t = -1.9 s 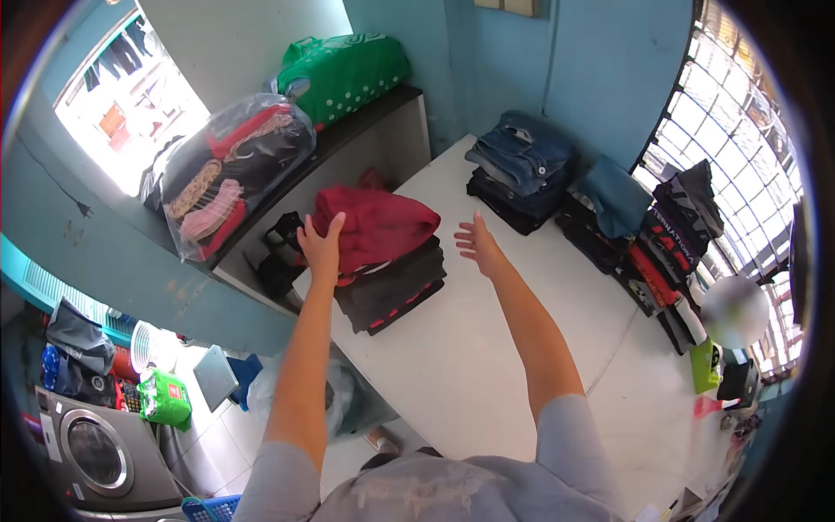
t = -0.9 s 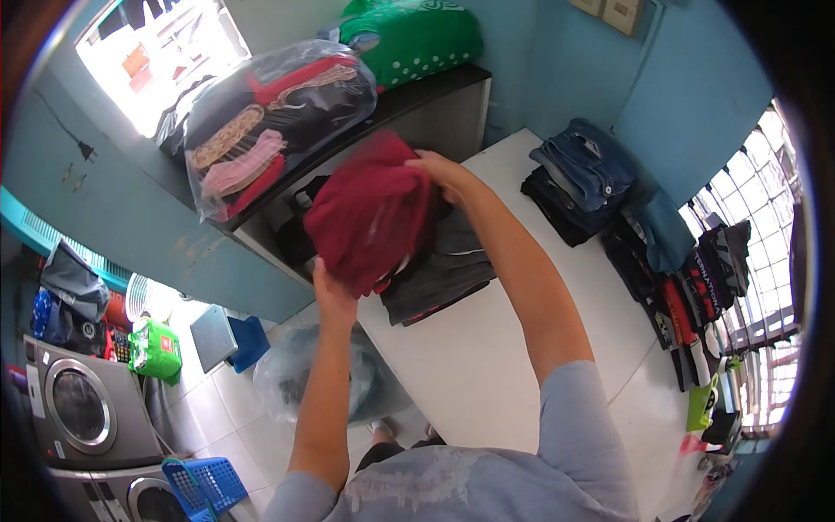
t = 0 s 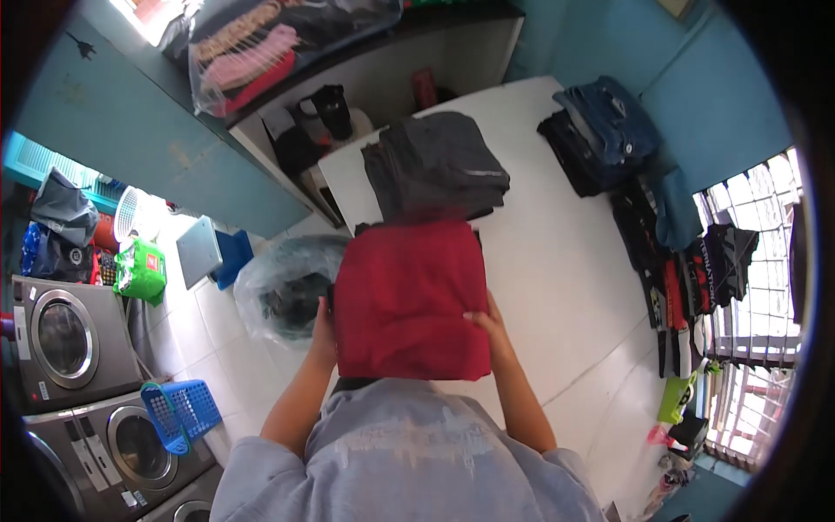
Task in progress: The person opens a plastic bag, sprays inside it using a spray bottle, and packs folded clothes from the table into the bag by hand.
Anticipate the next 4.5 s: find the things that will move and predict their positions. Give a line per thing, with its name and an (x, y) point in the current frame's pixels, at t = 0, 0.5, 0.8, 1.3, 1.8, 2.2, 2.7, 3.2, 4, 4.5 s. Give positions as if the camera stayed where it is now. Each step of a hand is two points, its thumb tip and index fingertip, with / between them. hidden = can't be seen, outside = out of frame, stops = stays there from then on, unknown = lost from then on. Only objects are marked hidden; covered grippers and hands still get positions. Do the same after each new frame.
maroon-topped bundle of folded clothes: (411, 300) (412, 325) (421, 299) (418, 295) (303, 308) (288, 305) (299, 288) (291, 273) (303, 272) (301, 271)
large translucent plastic bag: (290, 291) (290, 291) (290, 291) (290, 291) (290, 291) (290, 291) (290, 291) (290, 291) (316, 281) (315, 283)
left hand: (320, 296)/(354, 286) (358, 323)/(364, 310) (408, 339)/(374, 305) (429, 339)/(392, 298) (335, 348)/(295, 334) (265, 297)/(270, 296) (273, 280)/(279, 282) (303, 311)/(294, 276) (306, 313)/(324, 276) (302, 313)/(321, 281)
right hand: (470, 314)/(470, 282) (466, 328)/(470, 314) (411, 339)/(435, 319) (424, 330)/(446, 314) (317, 341)/(333, 297) (275, 286)/(291, 275) (303, 264)/(324, 257) (343, 276)/(342, 271) (337, 327)/(340, 333) (341, 331)/(344, 331)

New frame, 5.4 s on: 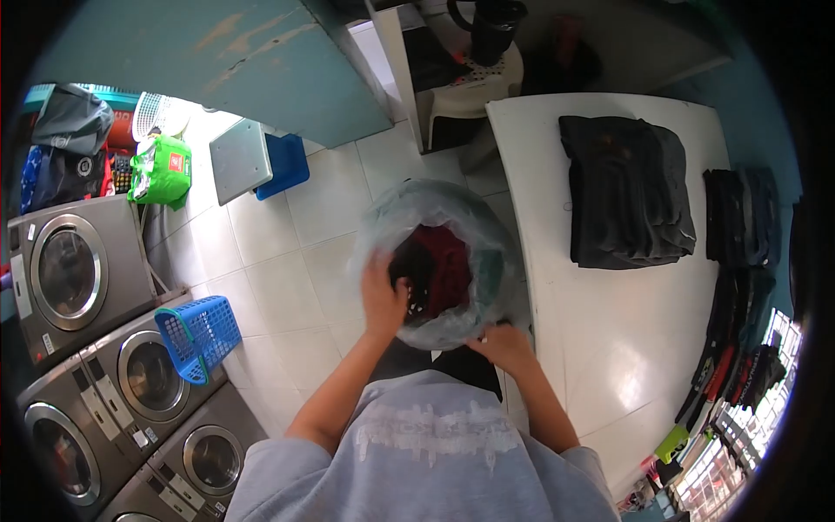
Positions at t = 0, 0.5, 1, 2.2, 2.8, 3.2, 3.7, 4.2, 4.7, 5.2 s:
maroon-topped bundle of folded clothes: (433, 271) (427, 272) (431, 270) (427, 270) (412, 276) (429, 270) (407, 277) (385, 284) (424, 264) (437, 252)
large translucent plastic bag: (437, 261) (422, 258) (434, 262) (423, 264) (418, 261) (422, 258) (419, 259) (411, 252) (430, 256) (432, 250)
left hand: (400, 282)/(388, 253) (389, 287)/(353, 273) (385, 289)/(374, 299) (377, 296)/(369, 294) (353, 312)/(341, 292) (389, 304)/(394, 290) (449, 257)/(444, 253) (431, 248)/(420, 247) (468, 264)/(466, 248) (428, 282)/(430, 261)
right hand: (469, 337)/(482, 338) (431, 277)/(447, 258) (423, 287)/(436, 269) (389, 284)/(389, 266) (422, 283)/(421, 261) (390, 288)/(396, 277) (466, 279)/(504, 251) (453, 283)/(464, 251) (492, 262)/(508, 236) (435, 263)/(431, 248)

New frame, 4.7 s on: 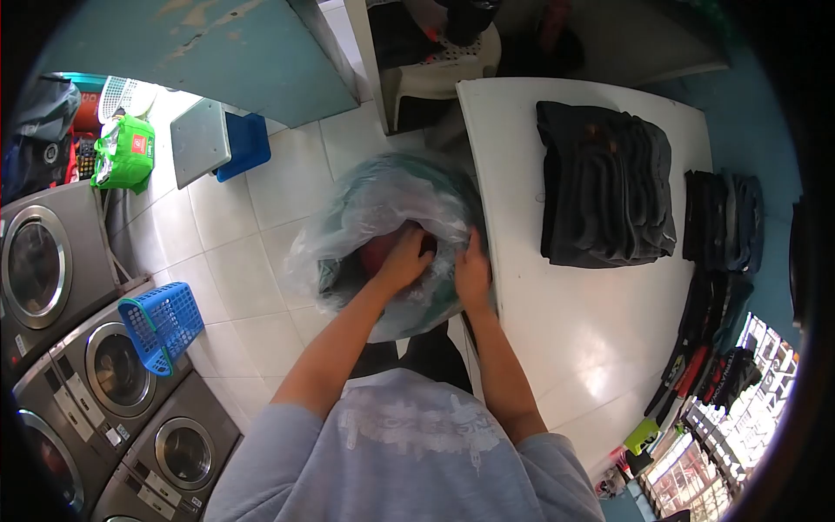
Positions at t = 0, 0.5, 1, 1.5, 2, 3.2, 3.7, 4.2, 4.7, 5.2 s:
maroon-topped bundle of folded clothes: (382, 253) (395, 240) (393, 259) (355, 269) (349, 271) hidden (339, 266) (337, 271) (386, 268) (383, 250)
large translucent plastic bag: (389, 245) (391, 238) (400, 241) (374, 247) (379, 239) (366, 235) (363, 242) (377, 234) (380, 243) (378, 232)
left hand: (429, 254)/(428, 237) (386, 273)/(388, 251) (352, 250)/(345, 231) (297, 244)/(291, 224) (391, 270)/(397, 257) (393, 228)/(404, 214) (389, 261)/(401, 245) (302, 273)/(277, 266) (305, 285)/(299, 280) (356, 278)/(373, 256)
right hand: (456, 253)/(474, 225) (394, 252)/(390, 235) (388, 265)/(376, 247) (375, 243)/(371, 226) (428, 268)/(457, 237) (443, 253)/(453, 211) (442, 250)/(460, 208) (356, 259)/(347, 240) (317, 251)/(316, 233) (383, 288)/(392, 259)

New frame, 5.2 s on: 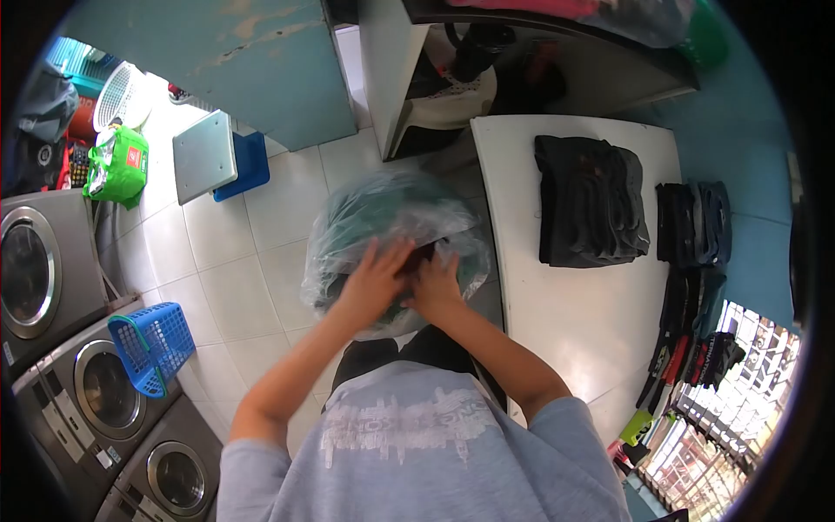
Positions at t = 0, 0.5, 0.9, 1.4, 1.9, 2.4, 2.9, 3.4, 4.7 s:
stack of folded dark gray clothes: (591, 201) (591, 201) (591, 201) (591, 201) (591, 201) (595, 205) (592, 204) (589, 202) (438, 159)
left hand: (389, 285)/(404, 265) (388, 227)/(397, 205) (402, 273)/(409, 252) (586, 247)/(590, 214) (587, 206)/(556, 184) (578, 218)/(562, 204) (588, 201)/(553, 202) (622, 202)/(583, 192) (201, 259)/(277, 182)
right hand: (405, 296)/(411, 270) (409, 303)/(414, 272) (427, 296)/(439, 260) unknown

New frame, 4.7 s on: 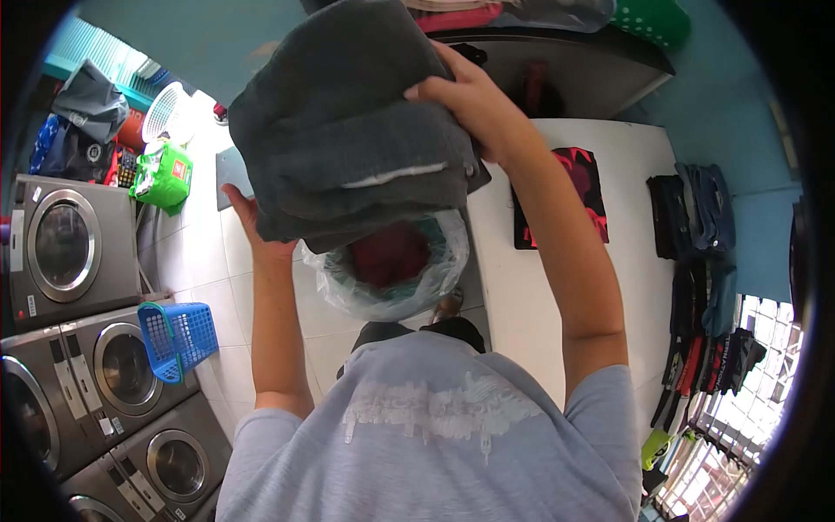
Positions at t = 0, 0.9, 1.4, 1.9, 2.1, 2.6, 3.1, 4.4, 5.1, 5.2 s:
stack of folded dark gray clothes: (352, 124) (433, 266) (585, 355) (620, 322) (581, 312) (563, 324) (552, 328) (382, 240) (388, 230) (389, 234)
large translucent plastic bag: (388, 265) (388, 265) (388, 265) (388, 265) (388, 265) (388, 265) (388, 265) (388, 265) (385, 227) (385, 236)
left hand: (224, 189)/(275, 151) (392, 270)/(370, 226) (595, 333)/(612, 309) (555, 275)/(553, 244) (539, 304)/(519, 290) (535, 321)/(524, 288) (513, 331)/(501, 301) (361, 244)/(351, 234) (398, 262)/(394, 218) (406, 265)/(415, 222)
right hand: (411, 94)/(405, 52) (479, 301)/(504, 264) (563, 390)/(572, 386) (602, 344)/(622, 336) (618, 330)/(612, 330) (600, 344)/(591, 343) (594, 339)/(586, 337) (406, 210)/(421, 202) (442, 239)/(460, 225) (446, 247)/(458, 237)

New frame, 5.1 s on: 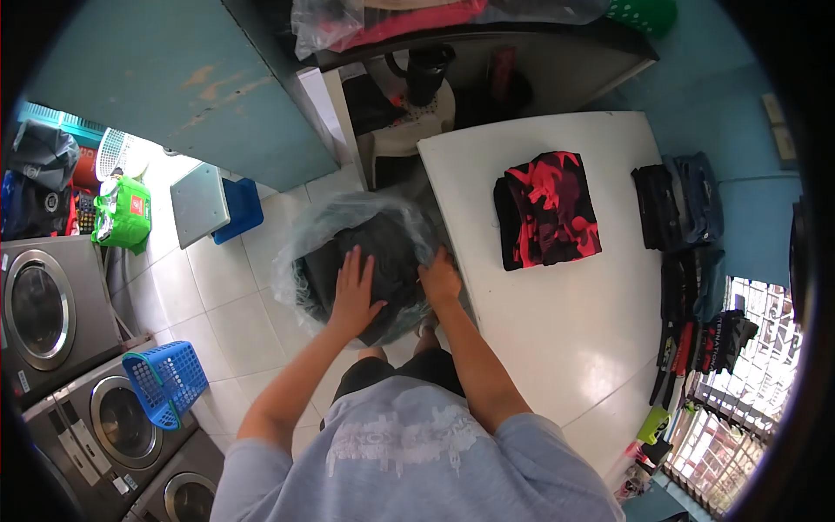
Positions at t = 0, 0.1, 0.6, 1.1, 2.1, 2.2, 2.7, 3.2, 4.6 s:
stack of folded dark gray clothes: (365, 271) (367, 274) (336, 281) (332, 273) (355, 287) (343, 287) (350, 286) (343, 306) (364, 294)
large translucent plastic bag: (360, 258) (361, 265) (350, 271) (354, 268) (357, 279) (352, 277) (352, 276) (344, 281) (374, 289)
left hand: (381, 302)/(370, 257) (390, 303)/(393, 257) (386, 298)/(398, 285) (305, 290)/(272, 283) (278, 311)/(269, 307) (269, 307)/(253, 298) (396, 294)/(393, 249) (386, 284)/(382, 261) (368, 227)/(347, 236)
right hand: (424, 266)/(441, 247) (429, 271)/(440, 258) (413, 295)/(415, 270) (366, 304)/(339, 269) (341, 306)/(324, 288) (339, 291)/(334, 277) (416, 251)/(432, 221) (406, 260)/(407, 227) (421, 317)/(454, 267)

